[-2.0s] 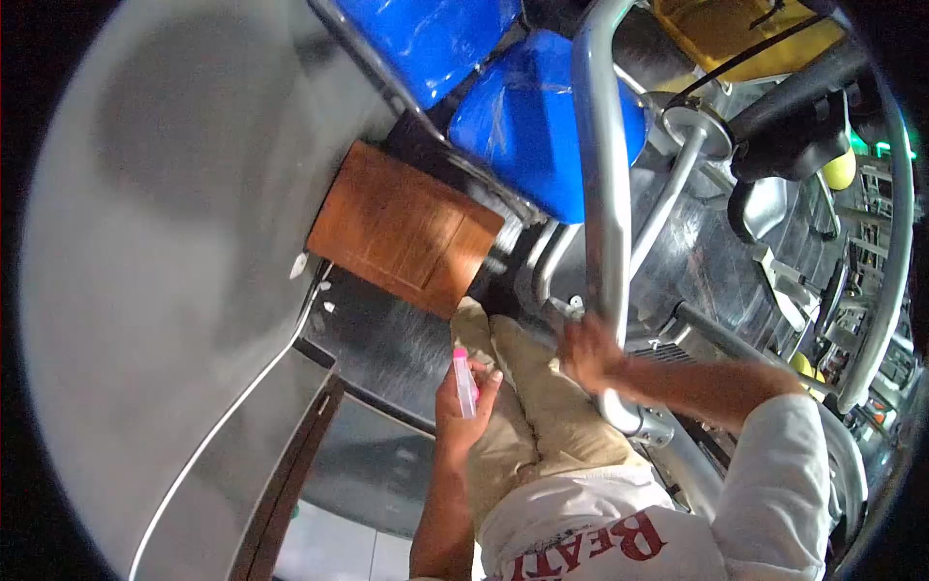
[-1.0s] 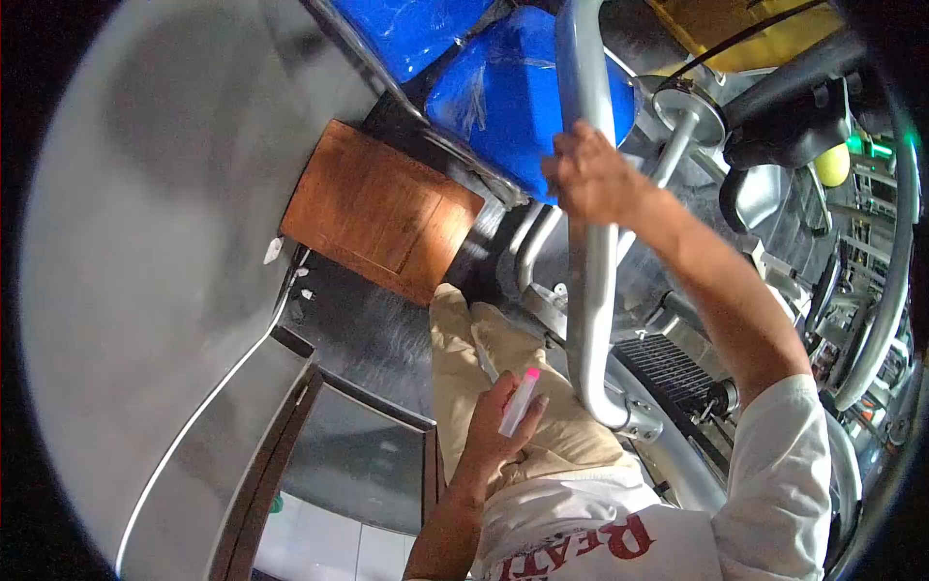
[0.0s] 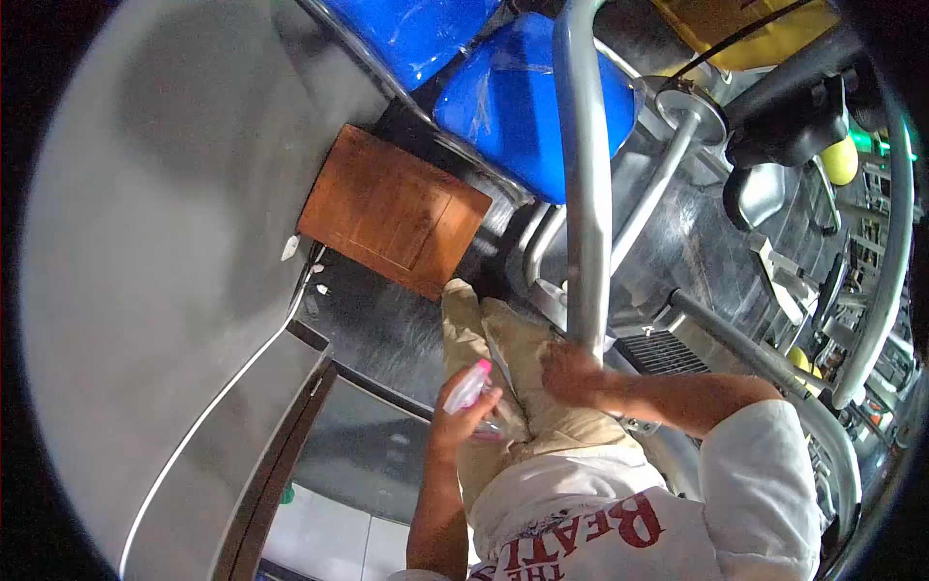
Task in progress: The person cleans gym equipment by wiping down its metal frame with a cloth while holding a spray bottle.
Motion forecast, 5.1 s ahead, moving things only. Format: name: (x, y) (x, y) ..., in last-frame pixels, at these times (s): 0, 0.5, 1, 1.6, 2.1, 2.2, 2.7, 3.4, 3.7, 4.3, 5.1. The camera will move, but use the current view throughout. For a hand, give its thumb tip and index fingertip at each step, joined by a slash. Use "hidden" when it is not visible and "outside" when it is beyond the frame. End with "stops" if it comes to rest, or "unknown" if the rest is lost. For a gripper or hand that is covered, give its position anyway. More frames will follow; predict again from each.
spray bottle with pink nozzle: (467, 389) (458, 403) (456, 421) (463, 427) (430, 437) (420, 438) (397, 414) (368, 431) (360, 449) (313, 464) (313, 383)
small gray cloth: hidden hidden (543, 193) hidden hidden hidden hidden hidden hidden hidden (570, 196)
left hand: (499, 394)/(490, 385) (488, 404)/(477, 395) (484, 419)/(473, 411) (490, 427)/(480, 418) (458, 438)/(449, 430) (446, 438)/(438, 430) (425, 418)/(416, 405) (400, 442)/(388, 422) (396, 457)/(379, 438) (355, 479)/(335, 455) (362, 405)/(345, 374)
right hand: (560, 377)/(561, 369) (546, 270)/(554, 263) (556, 217)/(561, 210) (547, 321)/(553, 309) (558, 303)/(557, 289) (563, 362)/(560, 351) (555, 238)/(560, 232) (562, 342)/(566, 333) (561, 320)/(562, 312) (567, 328)/(561, 314) (579, 221)/(570, 208)

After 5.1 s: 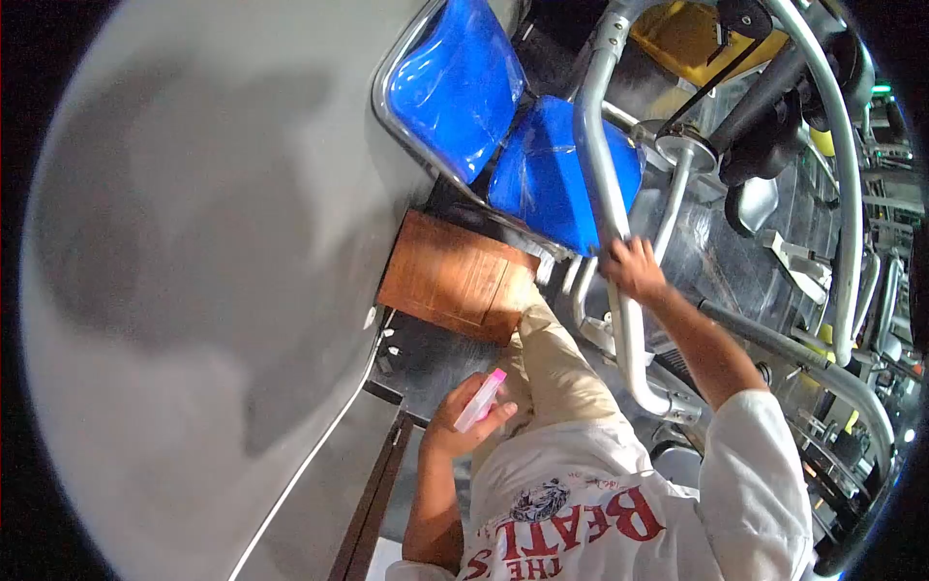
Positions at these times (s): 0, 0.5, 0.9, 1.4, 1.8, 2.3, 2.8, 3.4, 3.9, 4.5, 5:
spray bottle with pink nozzle: (480, 402) (502, 341) (532, 301) (513, 284) (533, 273) (503, 276) (499, 245) (507, 192) (524, 210) (520, 210) (529, 202)
small gray cloth: (605, 259) (606, 200) (604, 158) (596, 123) (589, 97) (580, 67) (572, 70) (557, 85) (548, 117) (575, 59) (552, 126)
left hand: (515, 409)/(501, 393) (543, 343)/(521, 330) (572, 303)/(550, 289) (553, 289)/(531, 273) (571, 277)/(551, 262) (544, 280)/(524, 274) (541, 247)/(521, 243) (550, 198)/(531, 192) (564, 220)/(544, 206) (563, 211)/(542, 210) (570, 209)/(551, 199)
right hand: (614, 275)/(607, 267) (603, 318)/(602, 312) (574, 179)/(576, 170) (575, 188)/(576, 183) (574, 258)/(577, 250) (559, 100)/(563, 101) (561, 100)/(564, 100) (568, 87)/(571, 88) (560, 109)/(561, 110) (566, 88)/(568, 88) (562, 113)/(562, 110)

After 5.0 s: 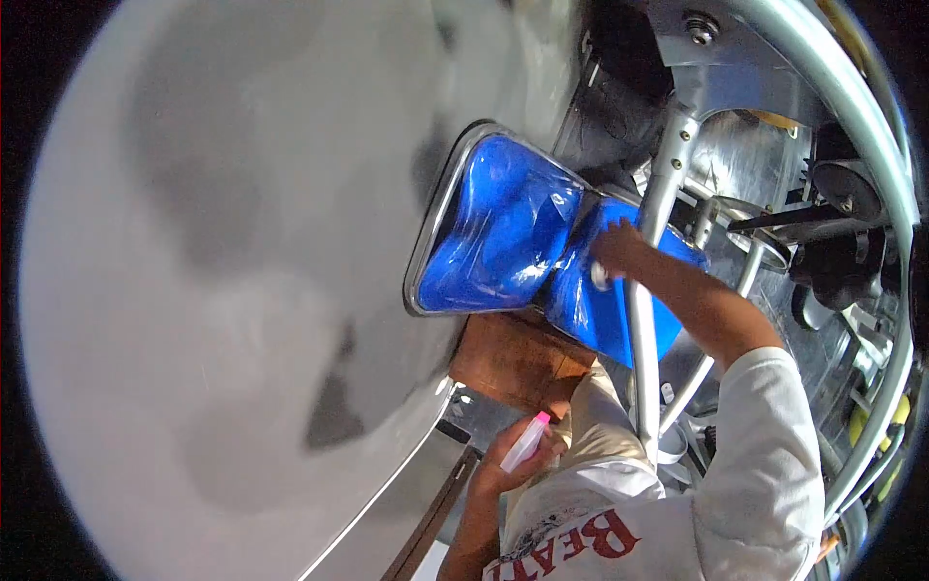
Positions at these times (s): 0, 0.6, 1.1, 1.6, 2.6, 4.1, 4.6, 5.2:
spray bottle with pink nozzle: (525, 443) (528, 436) (537, 443) (544, 450) (593, 461) (518, 463) (498, 466) (544, 327)
small gray cloth: (599, 273) (597, 278) (606, 327) (656, 330) (676, 204) (645, 224) (656, 193) (646, 237)
left hand: (557, 452)/(545, 439) (562, 445)/(550, 433) (569, 451)/(558, 439) (576, 460)/(567, 444) (619, 470)/(611, 456) (546, 473)/(538, 461) (530, 471)/(521, 462) (578, 333)/(568, 325)
right hand: (611, 258)/(613, 251) (615, 275)/(616, 268) (619, 323)/(614, 316) (644, 351)/(651, 331) (652, 227)/(669, 205) (635, 242)/(648, 223) (649, 210)/(663, 189) (645, 247)/(655, 227)

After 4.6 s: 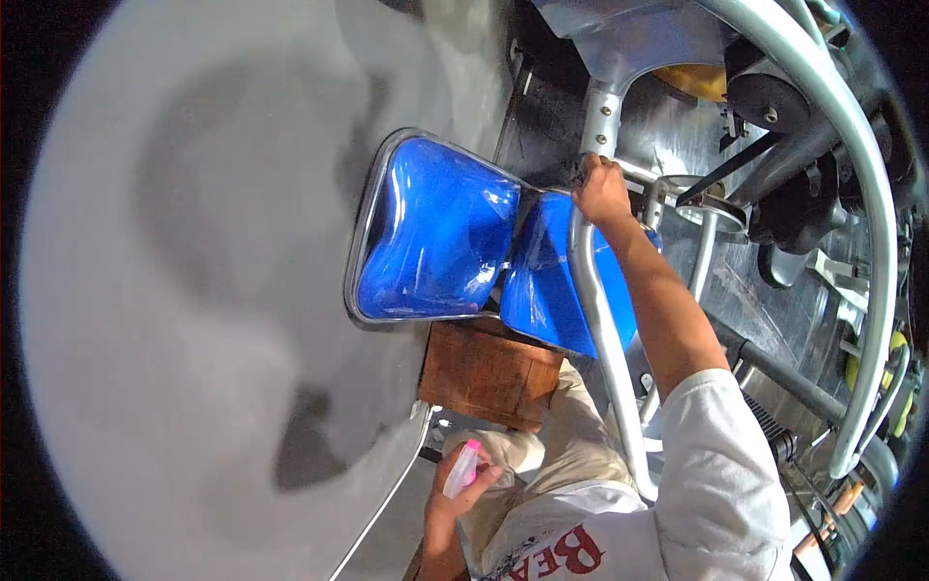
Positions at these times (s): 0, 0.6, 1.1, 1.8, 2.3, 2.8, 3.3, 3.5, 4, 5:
spray bottle with pink nozzle: (463, 469) (480, 311) (512, 270) (512, 285) (504, 278) (507, 279) (516, 281) (523, 285) (492, 295) (504, 296)
small gray cloth: (584, 170) (580, 214) (593, 223) (591, 206) (598, 232) (590, 223) (598, 208) (598, 199) (597, 232) (599, 182)
left hand: (498, 470)/(487, 462) (516, 312)/(504, 306) (538, 264)/(525, 258) (532, 275)/(516, 270) (527, 270)/(511, 266) (531, 272)/(514, 266) (538, 273)/(522, 268) (545, 277)/(530, 271) (521, 285)/(507, 278) (534, 287)/(518, 281)
right hand: (579, 187)/(590, 164) (581, 225)/(587, 202) (588, 219)/(595, 208) (584, 213)/(585, 200) (588, 226)/(593, 217) (588, 222)/(585, 206) (598, 204)/(592, 194) (597, 204)/(595, 192) (597, 231)/(592, 216) (601, 198)/(592, 184)

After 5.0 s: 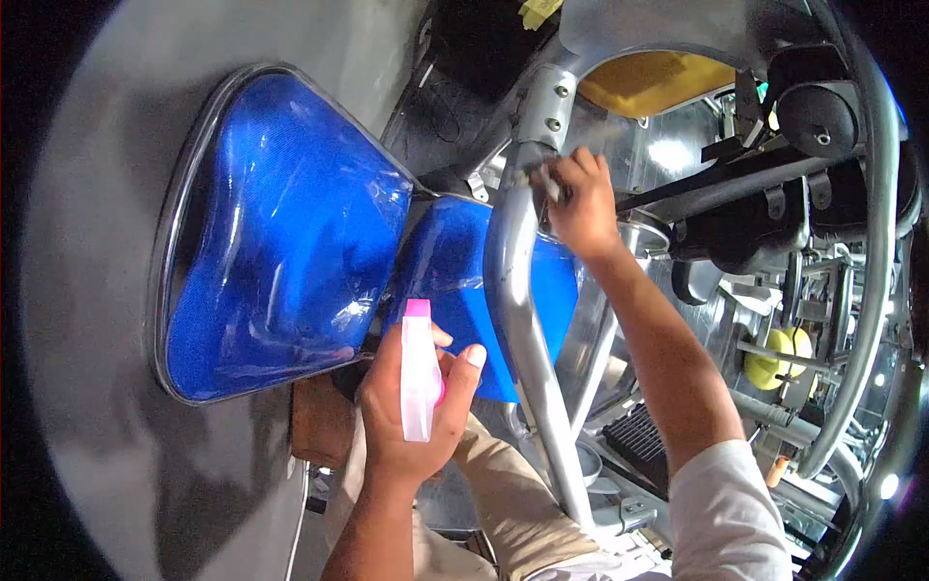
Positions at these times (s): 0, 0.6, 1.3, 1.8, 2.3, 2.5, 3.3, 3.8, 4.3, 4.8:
spray bottle with pink nozzle: (420, 372) (422, 361) (445, 359) (426, 363) (458, 363) (462, 350) (455, 344) (449, 357) (457, 363) (474, 345)
small gray cloth: (547, 182) (530, 269) (537, 197) (534, 227) (526, 271) (543, 164) (538, 192) (538, 190) (540, 208) (526, 216)
left hand: (475, 353)/(445, 343) (472, 345)/(442, 336) (490, 349)/(460, 336) (473, 352)/(442, 339) (501, 354)/(472, 338) (504, 347)/(475, 330) (496, 338)/(467, 324) (485, 352)/(456, 333) (498, 359)/(470, 338) (516, 342)/(488, 325)
right hand: (546, 204)/(538, 183) (527, 258)/(524, 234) (529, 201)/(535, 190) (531, 234)/(527, 216) (524, 251)/(520, 234) (541, 178)/(539, 159) (534, 196)/(534, 180) (536, 196)/(535, 180) (534, 210)/(537, 191) (532, 227)/(535, 199)

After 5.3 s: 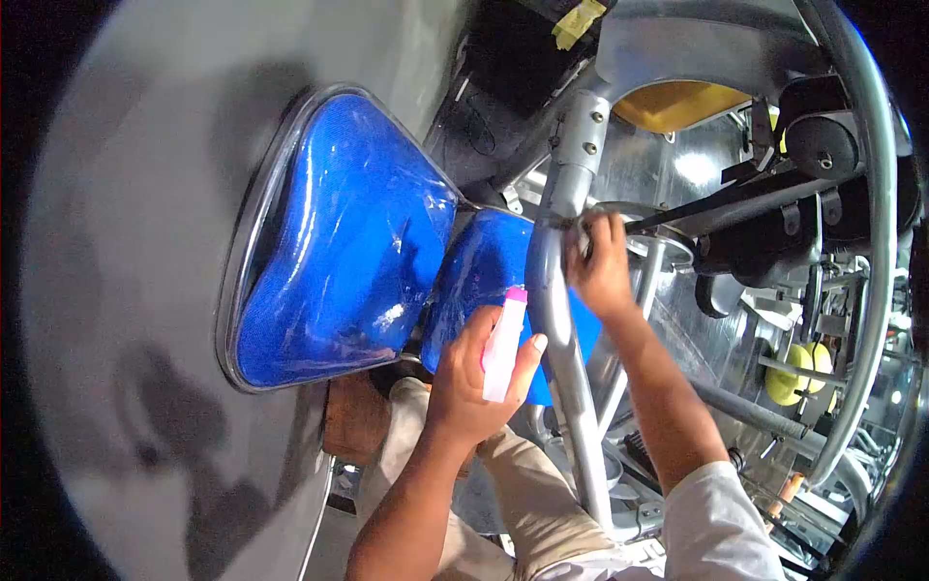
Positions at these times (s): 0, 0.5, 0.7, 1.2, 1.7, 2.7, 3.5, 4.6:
spray bottle with pink nozzle: (502, 346) (493, 343) (499, 340) (504, 337) (512, 323) (508, 357) (495, 350) (500, 345)
small gray cloth: (582, 238) (576, 231) (582, 198) (591, 204) (585, 228) (561, 232) (565, 185) (564, 258)
left hand: (542, 342)/(517, 328) (528, 338)/(504, 323) (531, 334)/(508, 319) (534, 330)/(511, 315) (543, 319)/(522, 307) (540, 352)/(517, 333) (527, 344)/(501, 328) (535, 340)/(511, 324)
right hand: (575, 238)/(584, 216) (572, 234)/(577, 211) (574, 217)/(580, 195) (584, 211)/(591, 195) (577, 241)/(583, 217) (565, 250)/(559, 221) (572, 220)/(564, 193) (576, 253)/(565, 229)

